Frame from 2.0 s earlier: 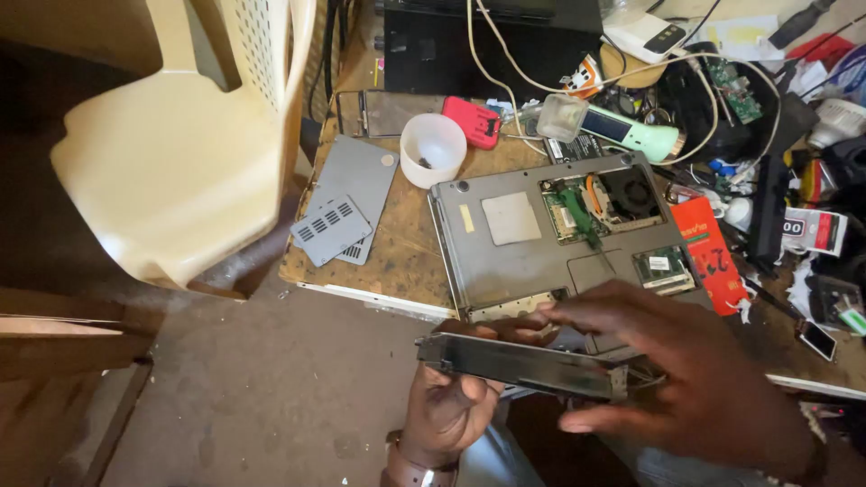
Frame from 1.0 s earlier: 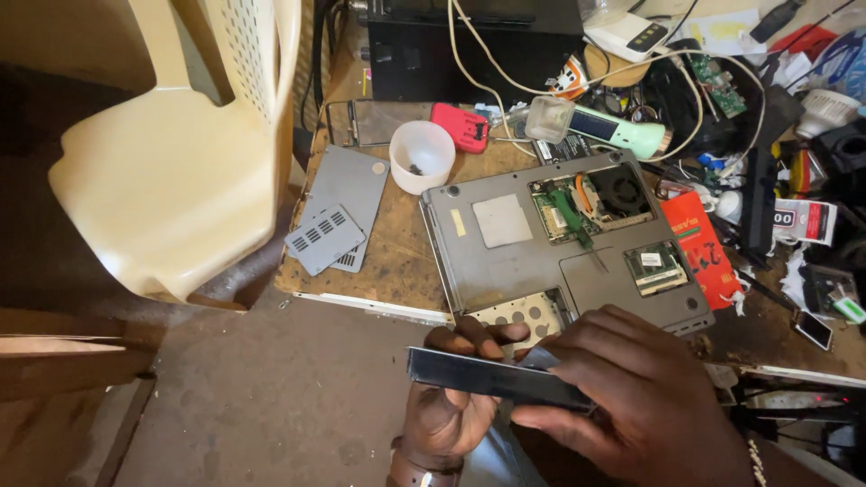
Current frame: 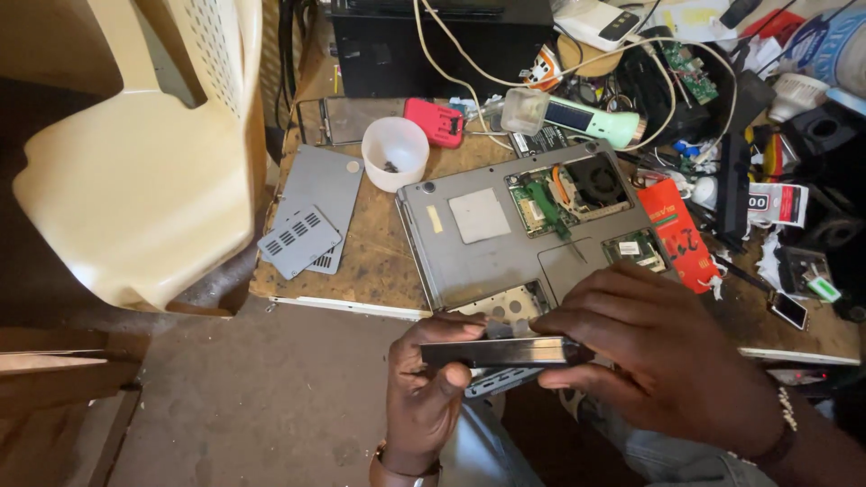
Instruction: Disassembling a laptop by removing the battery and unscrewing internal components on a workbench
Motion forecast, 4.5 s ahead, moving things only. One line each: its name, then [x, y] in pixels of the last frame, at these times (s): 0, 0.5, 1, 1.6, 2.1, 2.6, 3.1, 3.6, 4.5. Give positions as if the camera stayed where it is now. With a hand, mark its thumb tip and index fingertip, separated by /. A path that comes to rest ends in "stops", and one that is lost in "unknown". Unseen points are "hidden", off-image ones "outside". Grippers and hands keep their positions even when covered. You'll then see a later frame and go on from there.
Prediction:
laptop battery pack: [503, 352] [501, 354] [521, 314] [503, 344] [508, 340] [502, 334] [501, 341] [496, 335] [492, 381]
left hand: [456, 367]/[470, 337] [417, 348]/[437, 322] [483, 337]/[483, 297] [464, 337]/[487, 300] [473, 349]/[489, 302] [521, 399]/[514, 289] [521, 405]/[522, 285] [521, 377]/[511, 326] [477, 402]/[480, 360]
right hand: [542, 388]/[537, 332] [502, 427]/[518, 331] [554, 286]/[557, 328] [560, 356]/[525, 317] [574, 340]/[539, 317] [572, 348]/[547, 369] [557, 351]/[512, 317] [549, 348]/[535, 329] [542, 420]/[525, 362]

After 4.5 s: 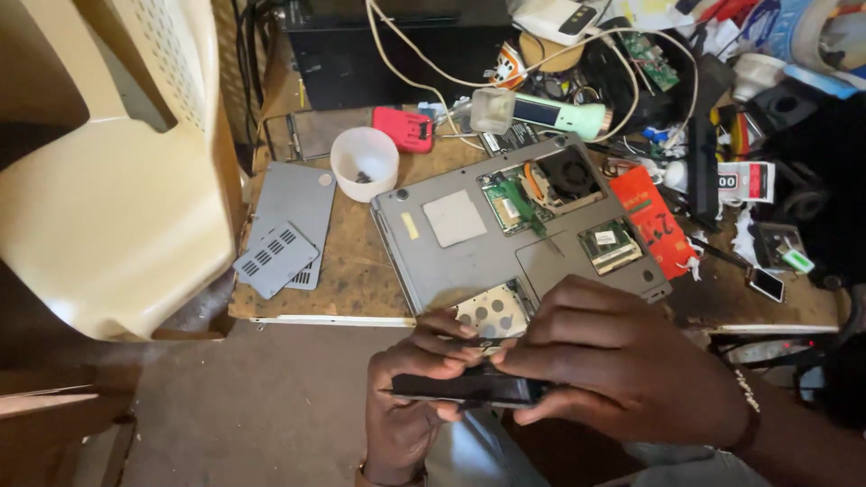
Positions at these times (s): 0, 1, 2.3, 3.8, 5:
laptop battery pack: [467, 388] [510, 314] [483, 353] [462, 290] [449, 318]
left hand: [453, 411]/[455, 368] [426, 334]/[459, 323] [453, 343]/[459, 310] [416, 342]/[416, 283] [409, 348]/[403, 291]
right hand: [518, 423]/[498, 366] [537, 243]/[558, 278] [505, 302]/[510, 322] [516, 293]/[515, 316] [504, 324]/[522, 315]

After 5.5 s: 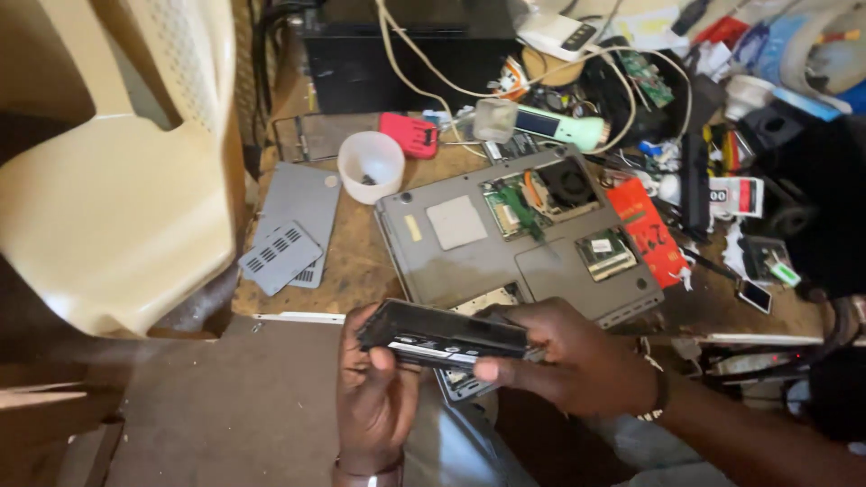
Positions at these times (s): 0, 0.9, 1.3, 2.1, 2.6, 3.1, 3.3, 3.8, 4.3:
laptop battery pack: [444, 338] [526, 261] [447, 301] [477, 358] [463, 370] [462, 347] [468, 338] [479, 331] [493, 331]
left hand: [378, 354]/[381, 310] [477, 369]/[440, 272] [425, 371]/[392, 272] [462, 357]/[437, 276] [457, 344]/[429, 273] [434, 353]/[397, 263] [468, 360]/[378, 266] [491, 372]/[430, 272] [511, 377]/[455, 269]
right hand: [479, 373]/[457, 355] [551, 289]/[542, 272] [446, 414]/[444, 330] [499, 333]/[473, 311] [473, 360]/[459, 343] [501, 389]/[468, 290] [500, 372]/[471, 280] [594, 330]/[577, 247] [617, 360]/[594, 288]

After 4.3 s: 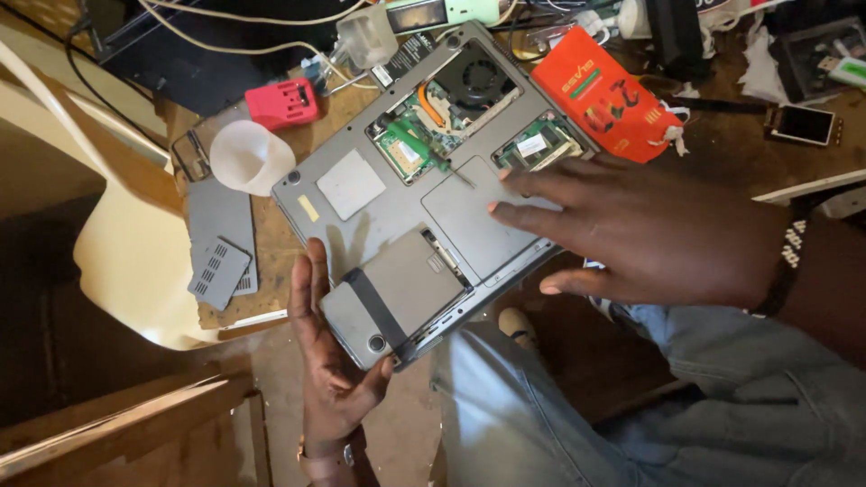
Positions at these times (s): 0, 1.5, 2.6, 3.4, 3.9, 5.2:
left hand: [391, 354]/[299, 258] [387, 362]/[332, 273] [362, 327]/[362, 336] [361, 322]/[356, 334] [376, 316]/[380, 333] [382, 308]/[393, 295]
right hand: [548, 293]/[498, 216] [505, 292]/[456, 226] [512, 288]/[462, 230] [505, 302]/[453, 241] [494, 297]/[450, 237] [356, 271]/[350, 242]

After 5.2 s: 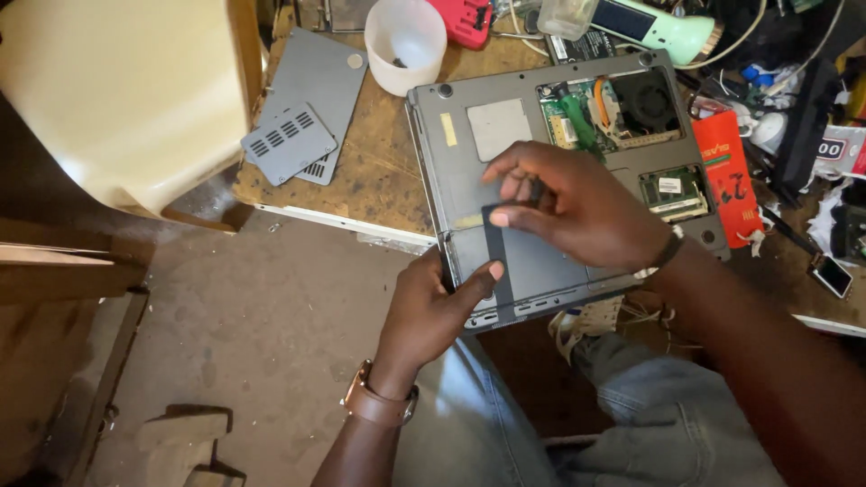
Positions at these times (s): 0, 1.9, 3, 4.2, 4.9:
left hand: [495, 266]/[492, 258] [498, 271]/[453, 283] [498, 262]/[455, 307] [495, 268]/[436, 293] [495, 270]/[461, 298]
right hand: [492, 217]/[487, 185] outside [495, 318]/[533, 275] [478, 321]/[481, 220] [481, 310]/[480, 216]

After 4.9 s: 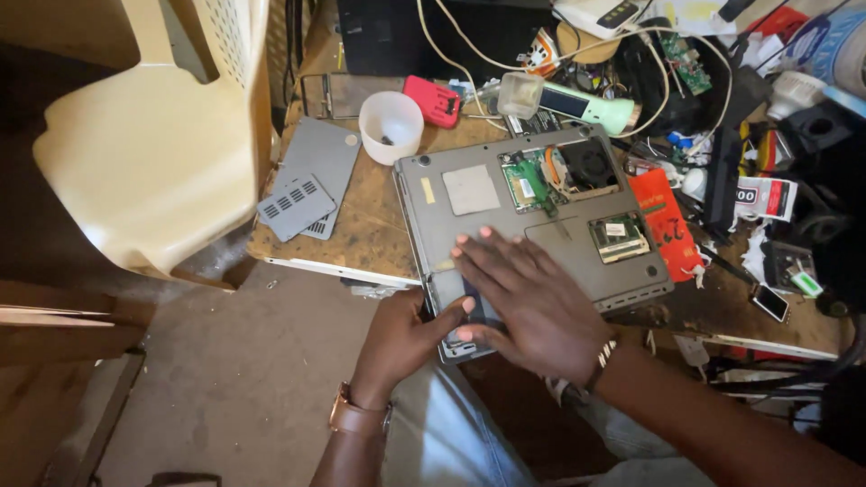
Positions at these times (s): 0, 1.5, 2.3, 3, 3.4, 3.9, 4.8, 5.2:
grey laptop: [529, 237] [529, 237] [529, 237] [529, 237] [522, 227] [502, 244] [513, 252] [513, 252]
left hand: [470, 302]/[443, 329] [465, 297]/[424, 320] [465, 299]/[436, 324] [442, 294]/[422, 327] [484, 329]/[467, 324] [434, 332]/[426, 317] [307, 245]/[239, 188] [320, 236]/[284, 190]
right hand: [457, 335]/[453, 256] [470, 340]/[458, 259] [480, 340]/[461, 261] [550, 372]/[505, 297] [632, 244]/[634, 214] [614, 297]/[638, 277] [654, 326]/[656, 253] [650, 280]/[659, 229]

